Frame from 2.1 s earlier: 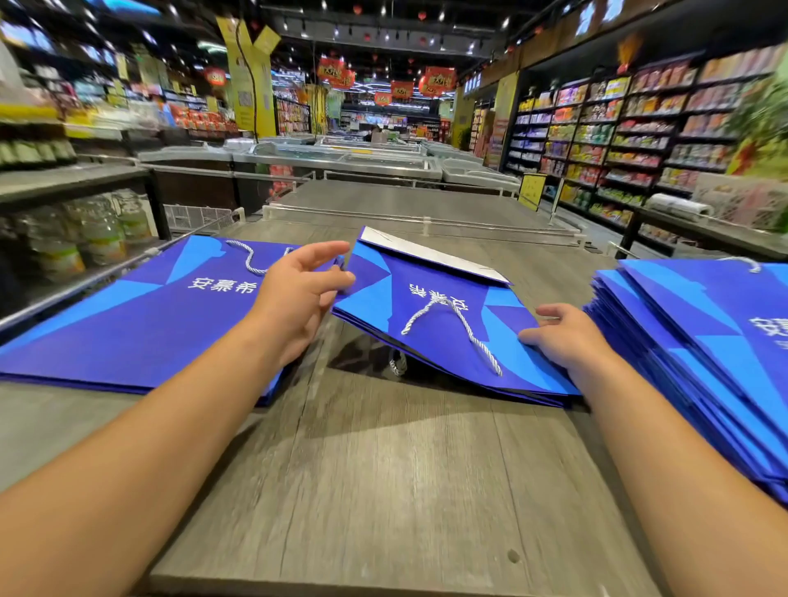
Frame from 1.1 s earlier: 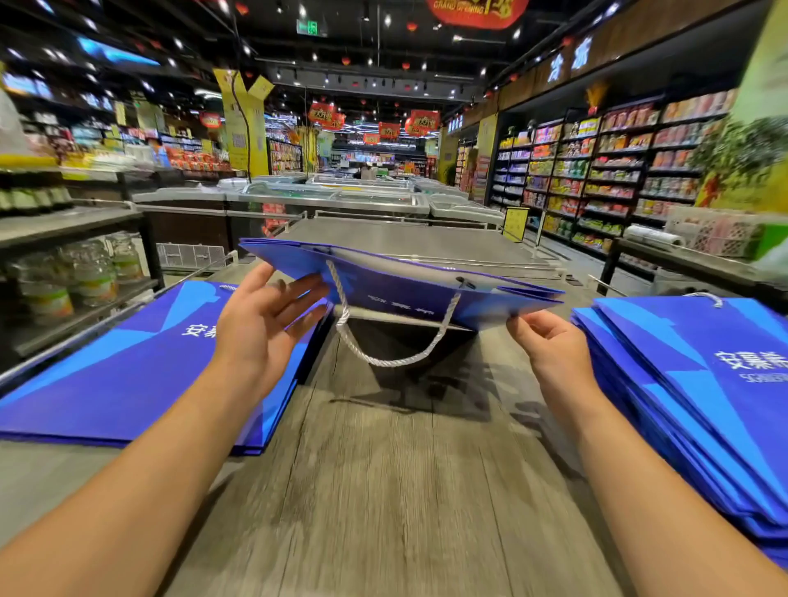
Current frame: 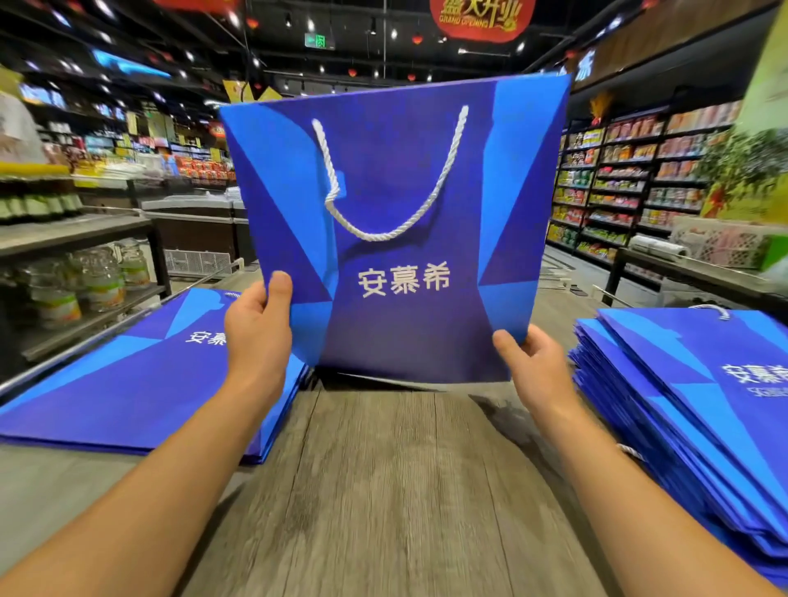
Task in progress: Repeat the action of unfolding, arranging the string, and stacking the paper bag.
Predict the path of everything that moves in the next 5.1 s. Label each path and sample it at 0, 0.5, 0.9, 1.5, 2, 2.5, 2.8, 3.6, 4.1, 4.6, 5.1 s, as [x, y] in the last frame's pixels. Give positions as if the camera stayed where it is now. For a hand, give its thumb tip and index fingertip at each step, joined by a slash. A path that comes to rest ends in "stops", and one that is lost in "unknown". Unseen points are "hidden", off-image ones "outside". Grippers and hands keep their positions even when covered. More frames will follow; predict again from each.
blue paper bag with rope handles: [400, 252] [412, 333] [436, 422] [427, 429] [429, 428] [444, 425] [442, 407] [450, 358] [404, 336] [311, 327] [228, 357]
left hand: [278, 263]/[289, 306] [335, 329]/[320, 315] [381, 403]/[363, 359] [418, 423]/[401, 381] [421, 422]/[391, 378] [407, 397]/[392, 369] [392, 376]/[373, 336] [354, 344]/[351, 339] [318, 331]/[300, 313] [217, 331]/[197, 303] [126, 359]/[127, 346]
right hand: [497, 331]/[491, 326] [500, 336]/[507, 351] [439, 393]/[450, 379] [446, 399]/[456, 374] [478, 381]/[492, 396] [526, 375]/[556, 355] [520, 352]/[545, 324] [555, 318]/[586, 299] [462, 370]/[500, 333] [355, 346]/[395, 320] [245, 377]/[305, 352]

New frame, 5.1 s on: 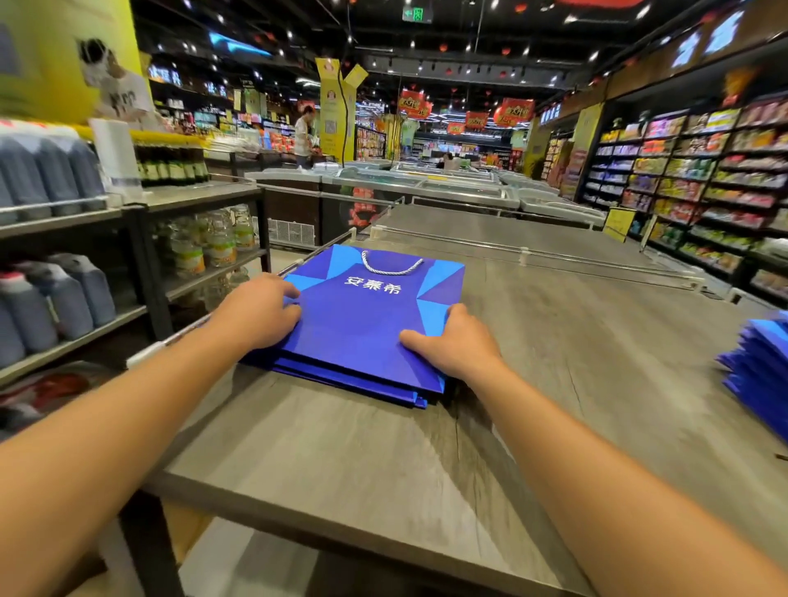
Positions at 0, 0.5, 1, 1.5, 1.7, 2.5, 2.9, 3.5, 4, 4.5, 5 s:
blue paper bag with rope handles: [363, 314] [347, 318] [347, 319] [319, 314] stops
blue paper bag with rope handles: [776, 338] [776, 338] [776, 338] [776, 338] [776, 338] outside [704, 240] [622, 283] [645, 280] [639, 196] [663, 137]
left hand: [300, 303]/[296, 293] [324, 334]/[304, 321] [327, 332]/[309, 316] [545, 361]/[528, 318] [711, 398]/[663, 357] outside [592, 321]/[584, 290] [561, 379]/[562, 384] [500, 251]/[456, 173] [489, 258]/[497, 244] [519, 208]/[524, 190]
right hand: [401, 332]/[446, 317] [396, 346]/[425, 325] [391, 369]/[418, 334] [616, 373]/[629, 336] outside outside [760, 395]/outside [665, 381]/[677, 366] [776, 334]/[781, 310] [696, 342]/[682, 322] outside

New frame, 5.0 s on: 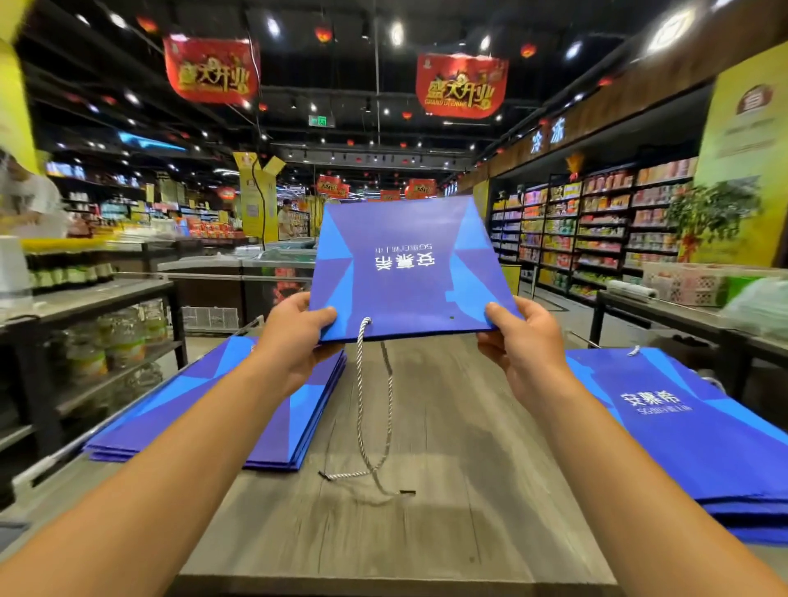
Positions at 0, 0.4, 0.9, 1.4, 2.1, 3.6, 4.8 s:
blue paper bag with rope handles: [406, 265] [397, 396] [395, 403] [393, 404] [397, 410] [401, 416] [403, 409]
left hand: [335, 312]/[339, 298] [345, 407]/[326, 405] [349, 421]/[354, 412] [355, 408]/[354, 401] [374, 415]/[372, 404] [394, 396]/[394, 401] [400, 438]/[393, 435]
right hand: [487, 305]/[490, 297] [464, 420]/[474, 436] [394, 450]/[388, 453] [389, 425]/[385, 427] [385, 453]/[399, 446] [399, 414]/[397, 418] [425, 429]/[429, 433]

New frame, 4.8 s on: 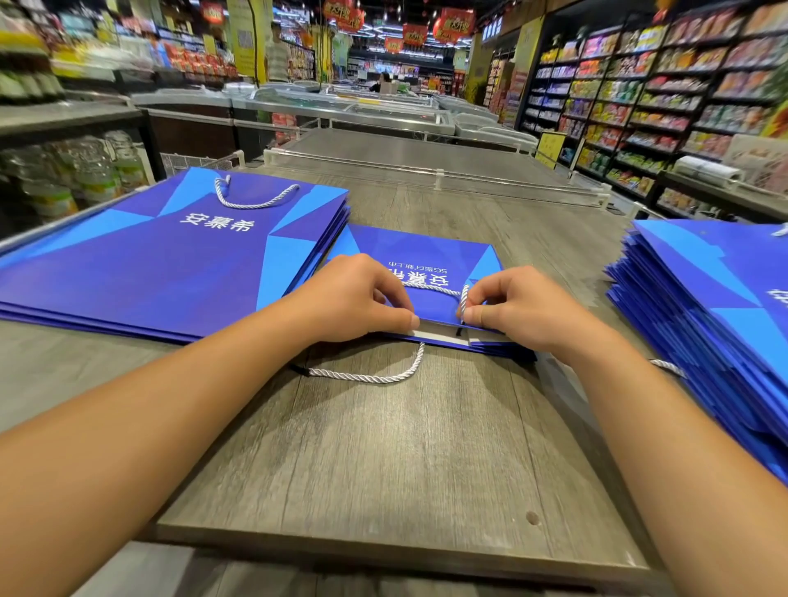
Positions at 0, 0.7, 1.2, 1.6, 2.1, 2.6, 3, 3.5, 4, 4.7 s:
blue paper bag with rope handles: [425, 283] [429, 278] [429, 279] [425, 279] [432, 277] [485, 326] [499, 334] [497, 328] [494, 321] [465, 267]
left hand: [423, 323]/[411, 318] [442, 303]/[434, 301] [465, 295]/[450, 298] [446, 301]/[438, 306] [463, 324]/[437, 330] [440, 336]/[421, 291] [453, 360]/[427, 310] [448, 359]/[431, 301] [458, 347]/[418, 317] [413, 321]/[403, 279]
right hand: [457, 313]/[465, 319] [462, 283]/[472, 311] [458, 277]/[455, 295] [452, 276]/[443, 288] [464, 317]/[479, 325] [468, 300]/[480, 302] [498, 264]/[504, 267] [501, 281]/[493, 277] [512, 235]/[507, 268] [532, 265]/[534, 266]

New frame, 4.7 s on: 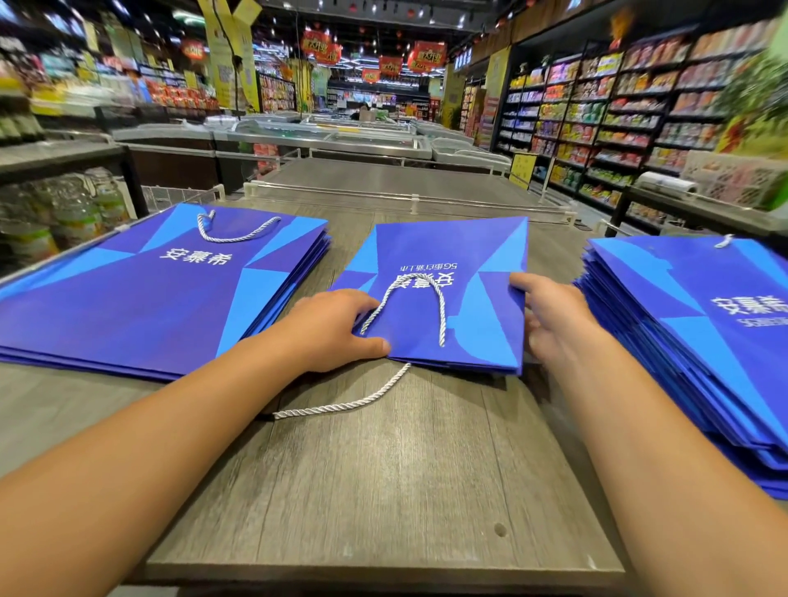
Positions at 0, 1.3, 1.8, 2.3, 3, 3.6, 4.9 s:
blue paper bag with rope handles: [437, 289] [371, 223] [392, 263] [414, 259] [419, 308] stops
left hand: [389, 343]/[379, 303] [330, 240]/[342, 228] [346, 272]/[345, 263] [370, 272]/[371, 257] [399, 355]/[396, 326] [400, 344]/[396, 330] [391, 307]/[378, 328]
right hand: [500, 284]/[502, 285] [402, 344]/[380, 339] [358, 366]/[354, 369] [437, 279]/[430, 283] [437, 313]/[431, 312] [430, 316]/[417, 318] [424, 325]/[403, 316]

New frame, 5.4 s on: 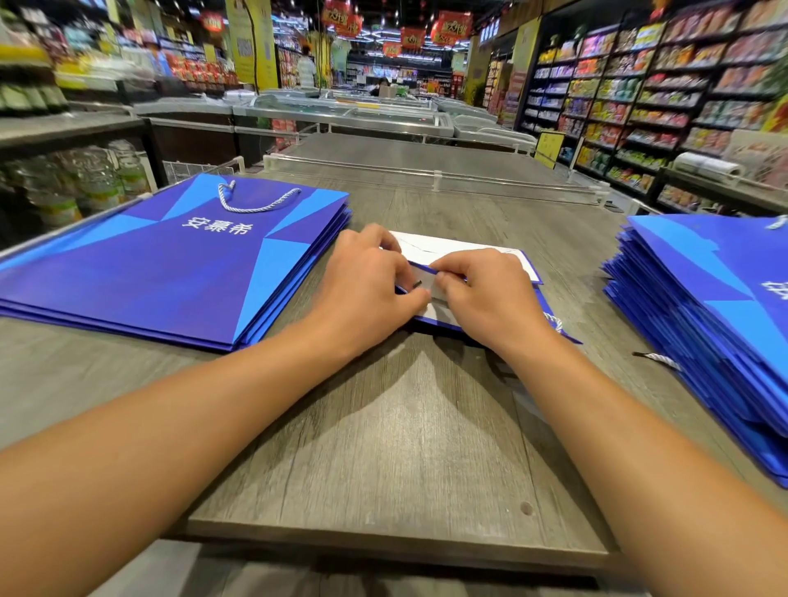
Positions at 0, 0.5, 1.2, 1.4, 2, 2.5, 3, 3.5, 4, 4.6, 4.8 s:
blue paper bag with rope handles: [449, 281] [450, 279] [452, 282] [457, 280] [454, 281] [459, 291] [467, 305] [481, 313] [482, 314] [465, 296] [459, 284]
left hand: [423, 283]/[411, 283] [407, 288]/[406, 294] [414, 291]/[409, 296] [415, 291]/[415, 296] [415, 320]/[407, 288] [438, 307]/[399, 300] [440, 330]/[407, 295] [449, 343]/[421, 305] [441, 343]/[416, 299] [405, 298]/[397, 288] [398, 267]/[382, 258]
right hand: [444, 272]/[425, 270] [431, 283]/[430, 275] [445, 269]/[444, 278] [445, 269]/[447, 278] [450, 341]/[461, 330] [481, 238]/[476, 221] [478, 229]/[477, 212] [499, 274]/[488, 255] [494, 299]/[478, 308] [510, 237]/[498, 243] [545, 203]/[513, 226]

